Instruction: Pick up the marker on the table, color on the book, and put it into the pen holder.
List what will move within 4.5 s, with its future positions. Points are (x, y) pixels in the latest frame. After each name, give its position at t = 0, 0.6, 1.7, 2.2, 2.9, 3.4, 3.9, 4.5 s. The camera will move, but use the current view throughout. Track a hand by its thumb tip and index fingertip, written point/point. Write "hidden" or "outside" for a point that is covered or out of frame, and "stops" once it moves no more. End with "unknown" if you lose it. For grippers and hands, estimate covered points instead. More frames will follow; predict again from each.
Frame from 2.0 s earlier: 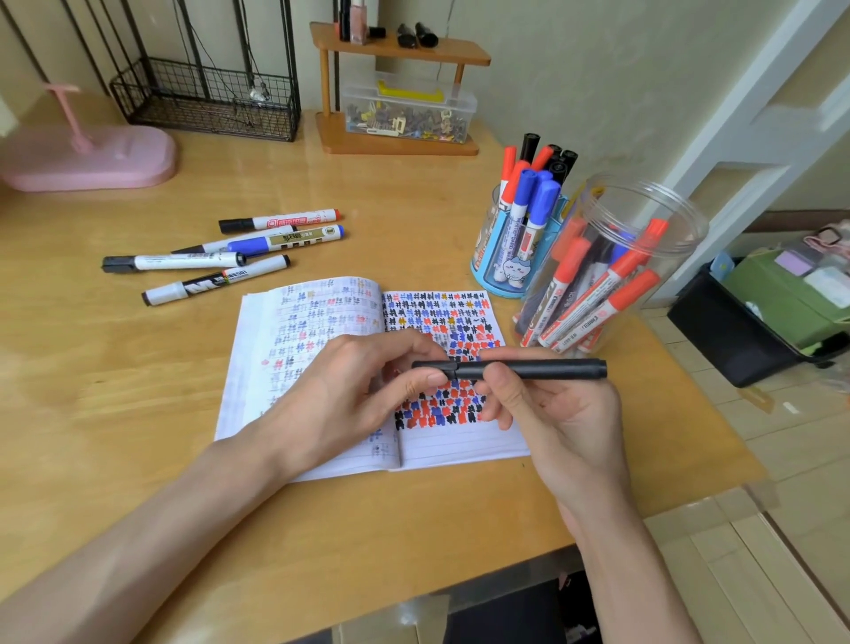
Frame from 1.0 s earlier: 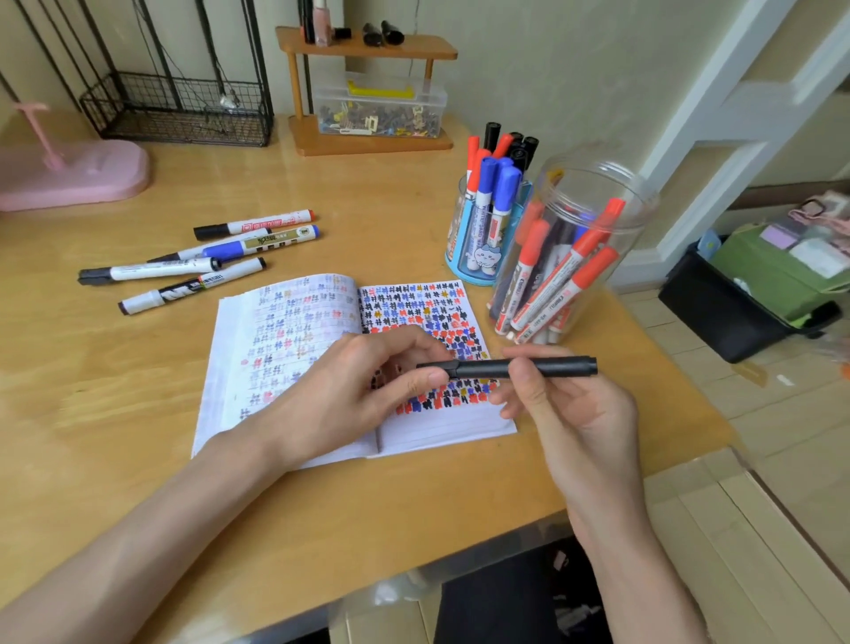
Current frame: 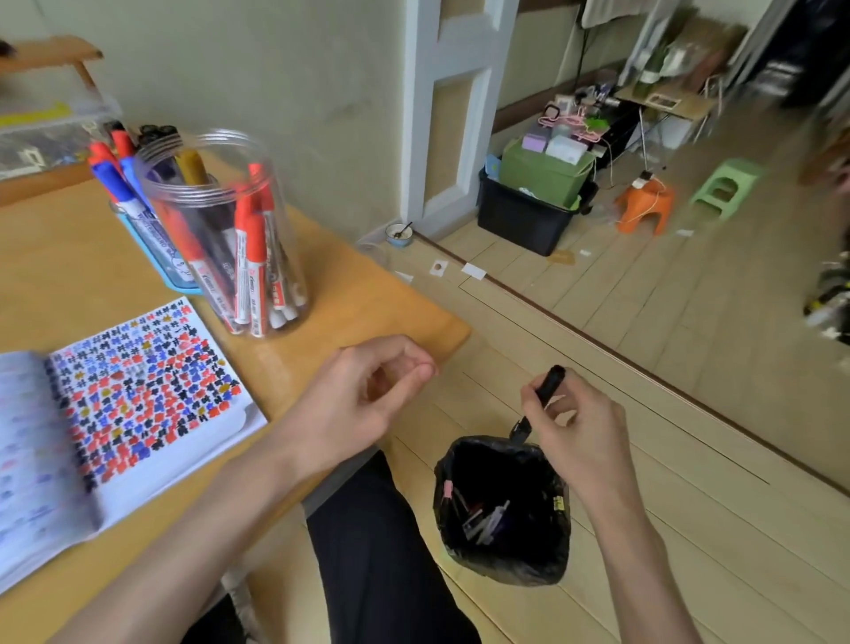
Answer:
white marker with white cap and black pattern: outside outside outside (36, 391) (149, 324) (208, 337) (213, 333) (216, 333)
left hand: (428, 370)/(435, 380) (146, 332)/(165, 329) outside outside/(15, 449) outside (32, 391)/(78, 386) (66, 428)/(97, 428) (74, 438)/(100, 434)
right hand: (527, 392)/(534, 395) (308, 352)/(303, 338) outside (6, 378)/(26, 412) (133, 315)/(136, 330) (177, 341)/(181, 343) (182, 332)/(191, 340) (178, 369)/(182, 365)

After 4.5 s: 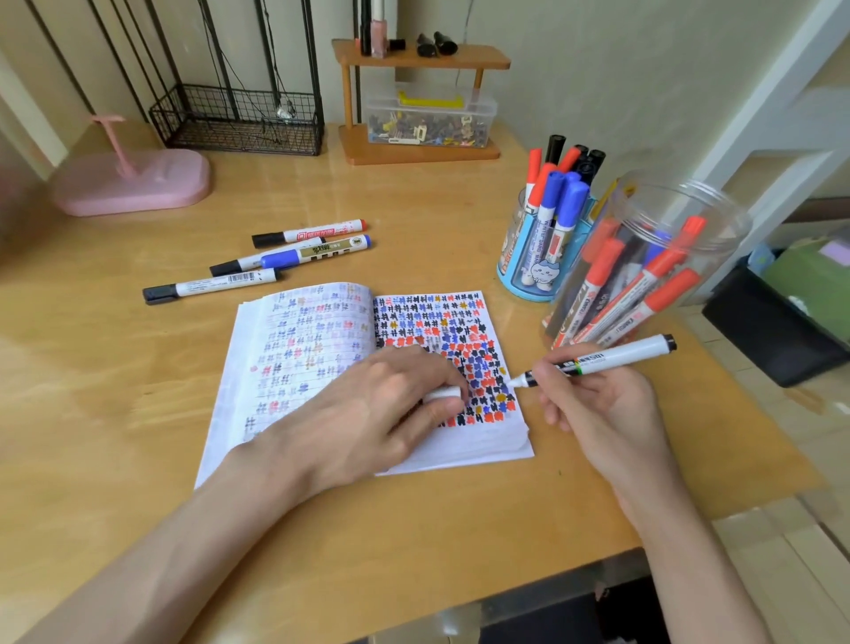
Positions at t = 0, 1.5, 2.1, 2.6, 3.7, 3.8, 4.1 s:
white marker with white cap and black pattern: (592, 363) (589, 379) (577, 371) (532, 388) (842, 468) outside outside
left hand: (459, 396)/(460, 396) (492, 451)/(498, 444) (473, 409)/(460, 386) (477, 404)/(472, 389) (666, 469)/(631, 456) (723, 486)/(688, 476) outside/(825, 536)
right hand: (535, 373)/(538, 371) (532, 394)/(539, 390) (538, 367)/(531, 372) (498, 399)/(500, 380) (834, 423)/(772, 420) outside/(822, 444) outside

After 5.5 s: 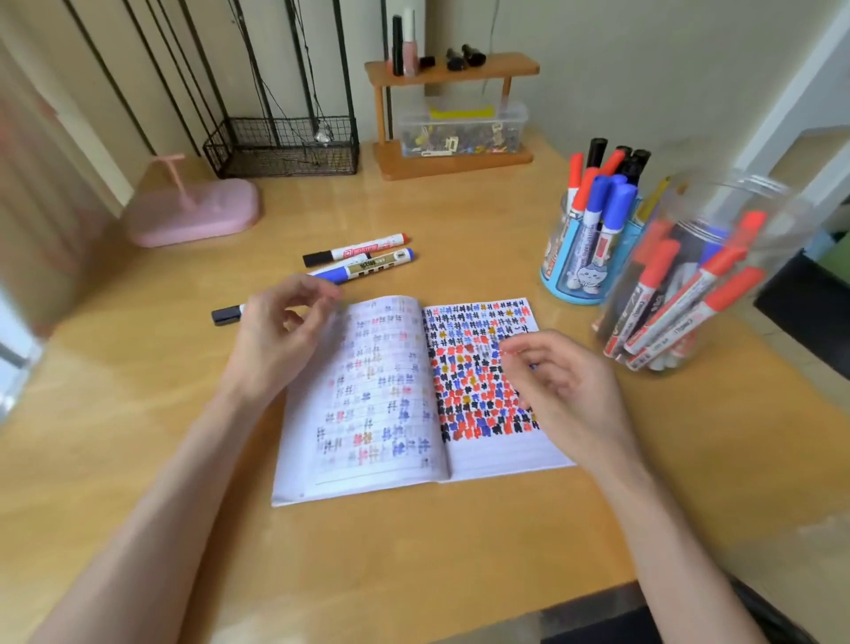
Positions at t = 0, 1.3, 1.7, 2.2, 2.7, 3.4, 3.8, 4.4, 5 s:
white marker with black cap and barcode: (239, 313) (488, 385) (522, 362) (635, 340) (646, 369) (622, 376) (627, 376) (646, 367) (607, 377)
left hand: (327, 302)/(341, 302) (514, 397)/(511, 369) (504, 382)/(497, 373) (464, 369)/(464, 400) (545, 435)/(547, 427) (540, 434)/(548, 424) (540, 433)/(549, 423) (538, 413)/(525, 428) (533, 410)/(517, 421)
right hand: (505, 361)/(502, 353) (510, 365)/(506, 363) (535, 359)/(525, 354) (613, 325)/(600, 338) (605, 369)/(596, 376) (581, 384)/(584, 395) (586, 382)/(589, 393) (599, 371)/(596, 376) (569, 381)/(567, 384)

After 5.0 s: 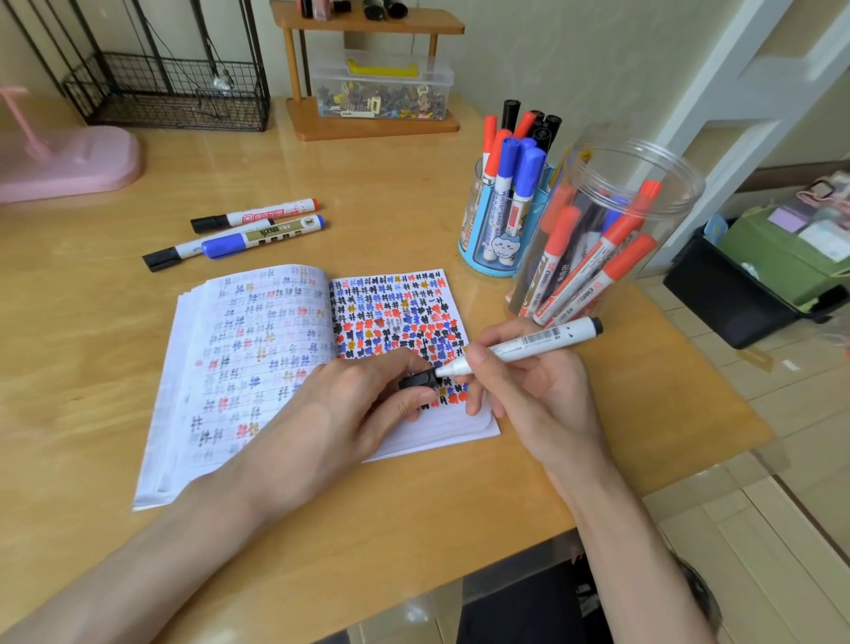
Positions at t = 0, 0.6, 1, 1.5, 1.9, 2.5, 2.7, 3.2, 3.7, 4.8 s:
white marker with black cap and barcode: (518, 348) (473, 356) (471, 357) (470, 356) (527, 366) outside outside hidden hidden hidden
blue-capped marker with gold label: (263, 235) (263, 235) (263, 235) (263, 235) (263, 235) (263, 235) (263, 235) (263, 235) (263, 235) (324, 232)
left hand: (435, 384)/(421, 396) (422, 386)/(420, 395) (420, 382)/(412, 396) (421, 379)/(415, 393) (452, 409)/(458, 375) (712, 457)/(711, 457) (739, 467)/(736, 464) (564, 369)/(572, 372) (343, 290)/(355, 288) (265, 239)/(269, 243)
right hand: (472, 352)/(472, 356) (473, 352)/(460, 352) (466, 355)/(454, 352) (466, 352)/(451, 350) (534, 357)/(527, 357) (837, 495)/(844, 505) outside (649, 392)/(655, 389) (409, 327)/(414, 324) (407, 315)/(405, 311)

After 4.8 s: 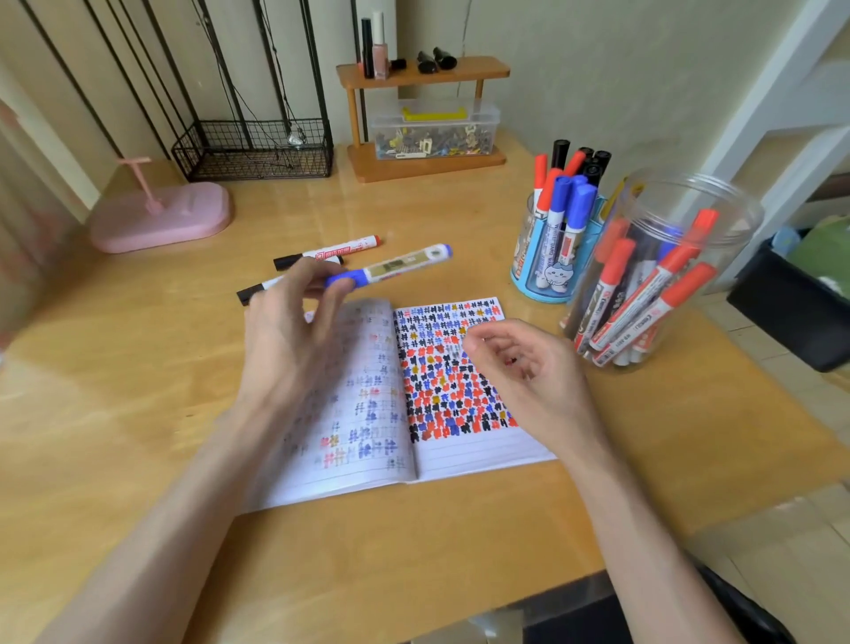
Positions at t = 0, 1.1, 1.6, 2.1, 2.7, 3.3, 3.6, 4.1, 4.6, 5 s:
blue-capped marker with gold label: (389, 267) (521, 352) (536, 371) (530, 379) (545, 373) (533, 390) (535, 372) (539, 384) (619, 354) (602, 371)
left hand: (344, 277)/(347, 280) (477, 380)/(470, 402) (473, 387)/(471, 427) (460, 392)/(467, 441) (474, 399)/(478, 432) (463, 406)/(460, 456) (484, 400)/(485, 399) (477, 418)/(471, 450) (456, 388)/(468, 408) (496, 429)/(493, 416)
right hand: (469, 343)/(466, 338) (496, 345)/(487, 367) (498, 362)/(494, 385) (493, 371)/(492, 394) (505, 363)/(507, 390) (497, 383)/(501, 409) (500, 358)/(502, 381) (508, 373)/(503, 406) (575, 345)/(569, 370) (553, 372)/(560, 381)

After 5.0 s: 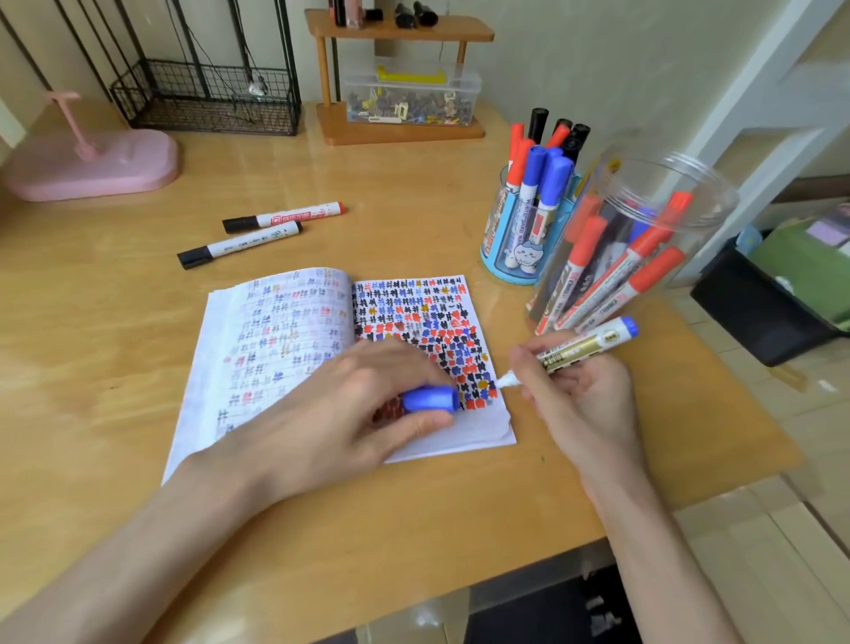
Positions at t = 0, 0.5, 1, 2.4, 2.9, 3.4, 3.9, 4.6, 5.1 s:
blue-capped marker with gold label: (564, 356) (555, 358) (552, 359) (576, 348) (547, 357) (501, 384) (494, 381) (498, 378) (531, 314)
left hand: (449, 413)/(448, 398) (462, 462)/(472, 439) (462, 463)/(474, 440) (449, 403)/(437, 371) (447, 395)/(434, 372) (453, 398)/(445, 375) (443, 388)/(441, 387) (448, 371)/(446, 355) (549, 315)/(535, 270)
right hand: (515, 355)/(521, 365) (504, 363)/(511, 374) (505, 366)/(510, 375) (525, 348)/(536, 335) (517, 356)/(512, 355) (479, 394)/(481, 374) (468, 388)/(469, 372) (483, 391)/(480, 357) (514, 330)/(535, 320)

